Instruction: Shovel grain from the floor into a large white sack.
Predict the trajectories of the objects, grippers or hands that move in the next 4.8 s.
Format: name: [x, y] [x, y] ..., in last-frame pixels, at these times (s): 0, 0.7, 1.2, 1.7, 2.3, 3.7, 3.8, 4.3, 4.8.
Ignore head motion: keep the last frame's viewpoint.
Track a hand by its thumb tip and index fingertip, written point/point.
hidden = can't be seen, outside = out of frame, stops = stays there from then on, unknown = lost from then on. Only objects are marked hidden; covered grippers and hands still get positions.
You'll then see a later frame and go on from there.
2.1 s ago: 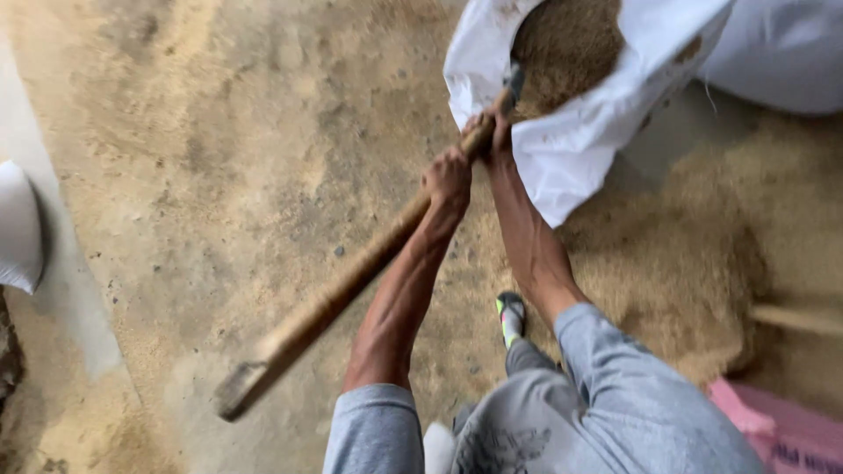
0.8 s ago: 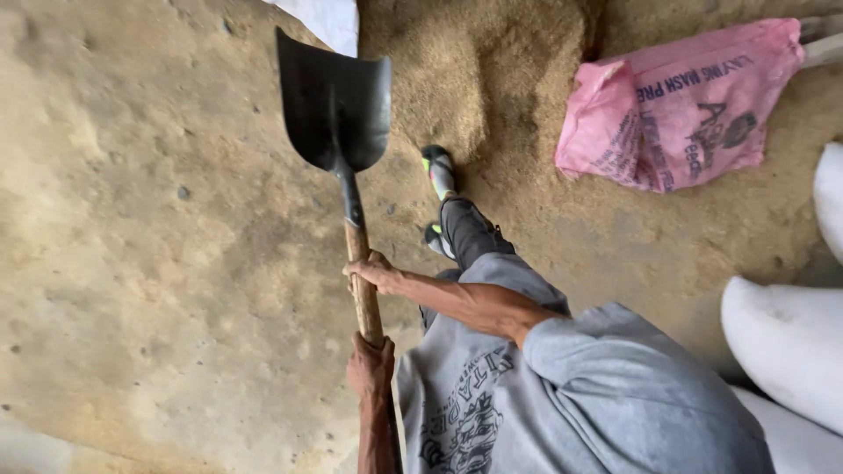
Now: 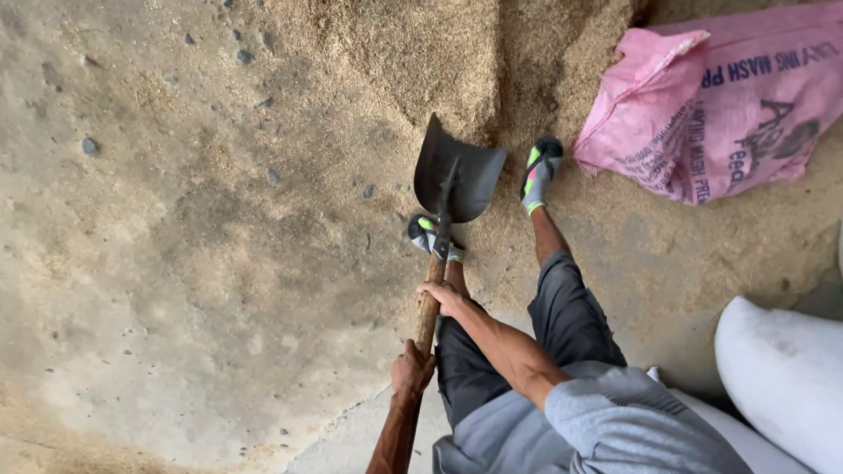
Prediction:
wooden-handled metal shovel: [433, 283] [446, 169] [513, 65] [506, 74] [427, 171] [3, 17] outside outside outside
left hand: [433, 356]/[415, 351] [438, 228]/[420, 215] [510, 127]/[488, 126] [506, 140]/[486, 141] [436, 235]/[418, 230] [82, 190]/[72, 192] outside outside outside
right hand: [417, 289]/[419, 289] [429, 164]/[435, 167] [495, 62]/[498, 67] [489, 83]/[493, 86] [412, 178]/[419, 180] [23, 14]/[47, 13] outside outside outside

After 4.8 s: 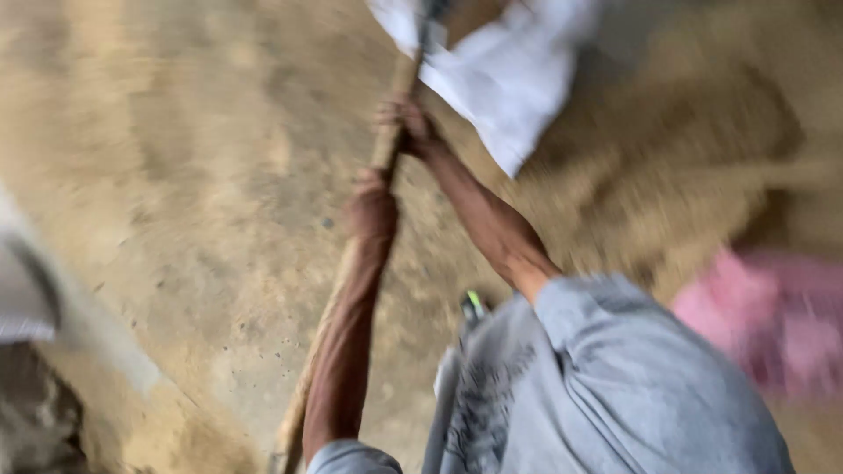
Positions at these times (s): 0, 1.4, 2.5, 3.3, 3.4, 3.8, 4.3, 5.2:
wooden-handled metal shovel: [391, 132] [491, 294] [586, 225] [672, 135] [680, 131] [661, 155] [659, 179] [554, 147]
left hand: [384, 193]/[372, 178] [475, 336]/[462, 326] [562, 270]/[548, 256] [655, 168]/[643, 163] [668, 163]/[656, 154] [643, 185]/[631, 170] [627, 221]/[614, 212] [525, 233]/[507, 210]
right hand: [398, 99]/[401, 107] [481, 285]/[482, 288] [571, 223]/[571, 227] [664, 125]/[661, 131] [676, 118]/[674, 123] [661, 137]/[660, 141] [652, 165]/[651, 169] [565, 87]/[572, 88]

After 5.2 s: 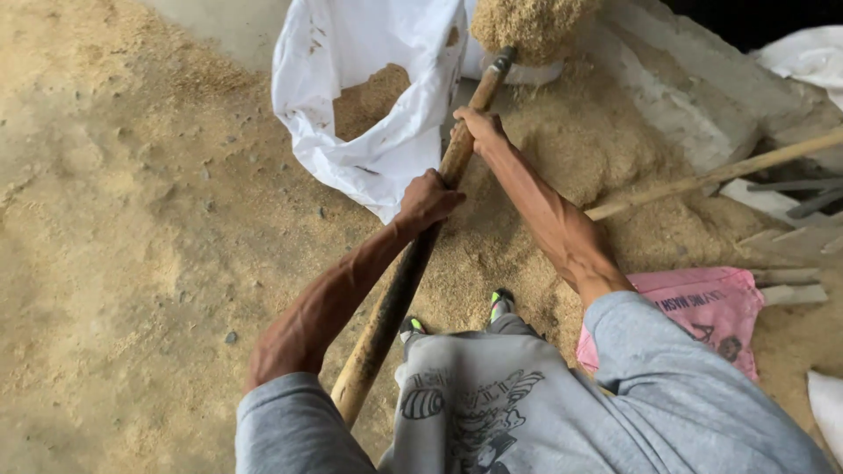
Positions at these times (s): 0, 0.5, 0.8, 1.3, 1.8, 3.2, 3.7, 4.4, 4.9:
wooden-handled metal shovel: [461, 145] [373, 157] [372, 174] [370, 164] [393, 170] [460, 191] [509, 149] [518, 150] [512, 113]
left hand: [460, 199]/[441, 191] [380, 207]/[376, 207] [375, 208]/[377, 213] [373, 205]/[382, 207] [380, 220]/[374, 208] [452, 213]/[442, 207] [504, 161]/[494, 154] [510, 174]/[498, 168] [508, 151]/[488, 141]
right hand: [456, 112]/[459, 115] [363, 138]/[374, 142] [366, 157]/[405, 135] [360, 156]/[400, 131] [389, 144]/[395, 145] [453, 186]/[453, 190] [505, 143]/[505, 150] [515, 139]/[514, 141] [509, 94]/[512, 97]

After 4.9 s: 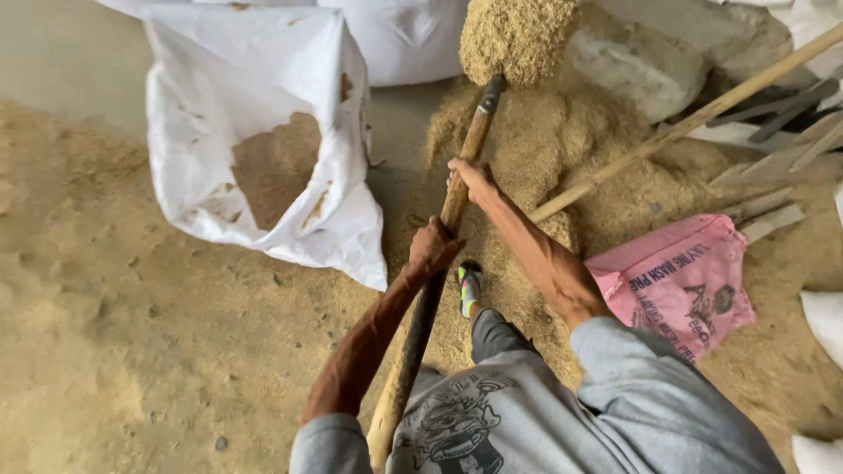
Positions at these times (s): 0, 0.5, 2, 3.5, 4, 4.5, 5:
wooden-handled metal shovel: [458, 188] [337, 271] [169, 354] [449, 315] [475, 256] [542, 217] [542, 226]
left hand: [465, 243]/[440, 231] [362, 357]/[334, 347] [152, 447]/[123, 439] [443, 378]/[424, 372] [469, 292]/[457, 287] [543, 247]/[529, 245] [538, 257]/[524, 254]
right hand: [449, 161]/[453, 162] [316, 212]/[323, 210] [149, 317]/[155, 320] [430, 311]/[433, 312] [469, 243]/[470, 247] [529, 208]/[530, 212] [534, 215]/[535, 218]

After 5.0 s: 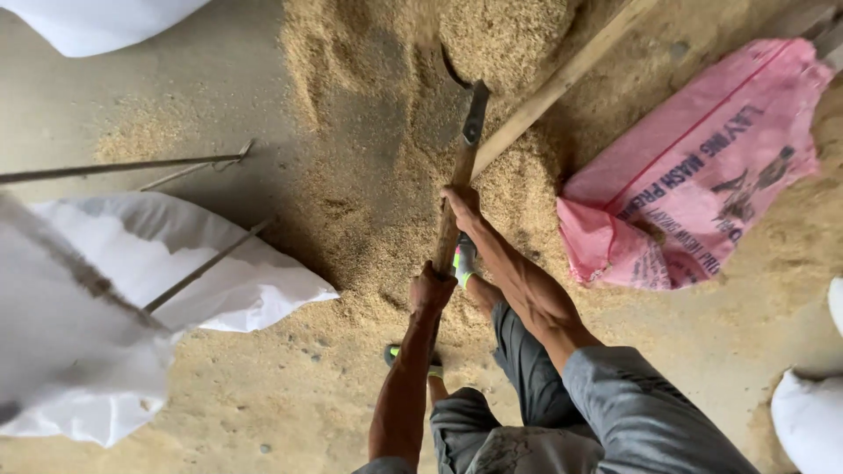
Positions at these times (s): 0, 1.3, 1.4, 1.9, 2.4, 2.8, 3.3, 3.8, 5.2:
wooden-handled metal shovel: [454, 211] outside outside outside outside outside outside outside [416, 131]
left hand: [453, 277]/[435, 268] outside outside outside outside outside outside outside [427, 187]/[415, 188]
right hand: [441, 191]/[443, 193] outside outside outside outside outside outside outside/[249, 471] [401, 111]/[405, 111]

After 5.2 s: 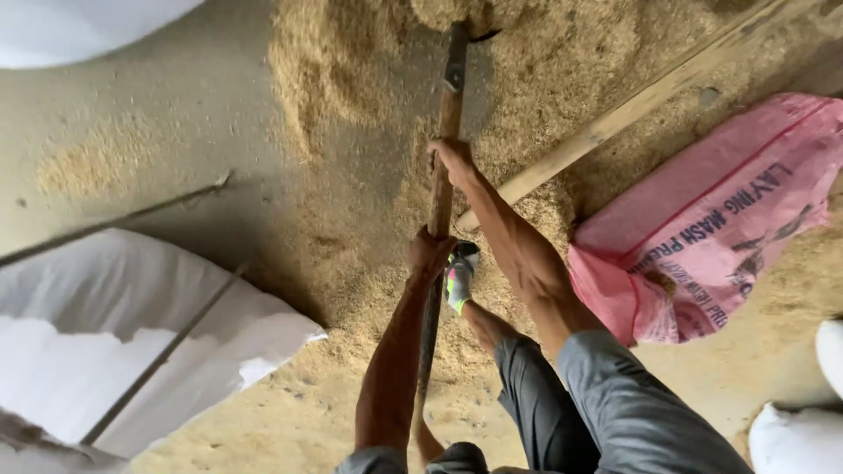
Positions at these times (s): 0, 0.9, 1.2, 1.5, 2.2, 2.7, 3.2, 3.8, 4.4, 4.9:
wooden-handled metal shovel: [444, 178] outside outside outside outside outside outside outside outside [330, 359]
left hand: [455, 243]/[439, 239] outside outside outside outside outside outside outside outside [342, 442]/[332, 434]
right hand: [427, 154]/[431, 153] outside outside outside outside outside outside outside outside [315, 343]/[319, 344]

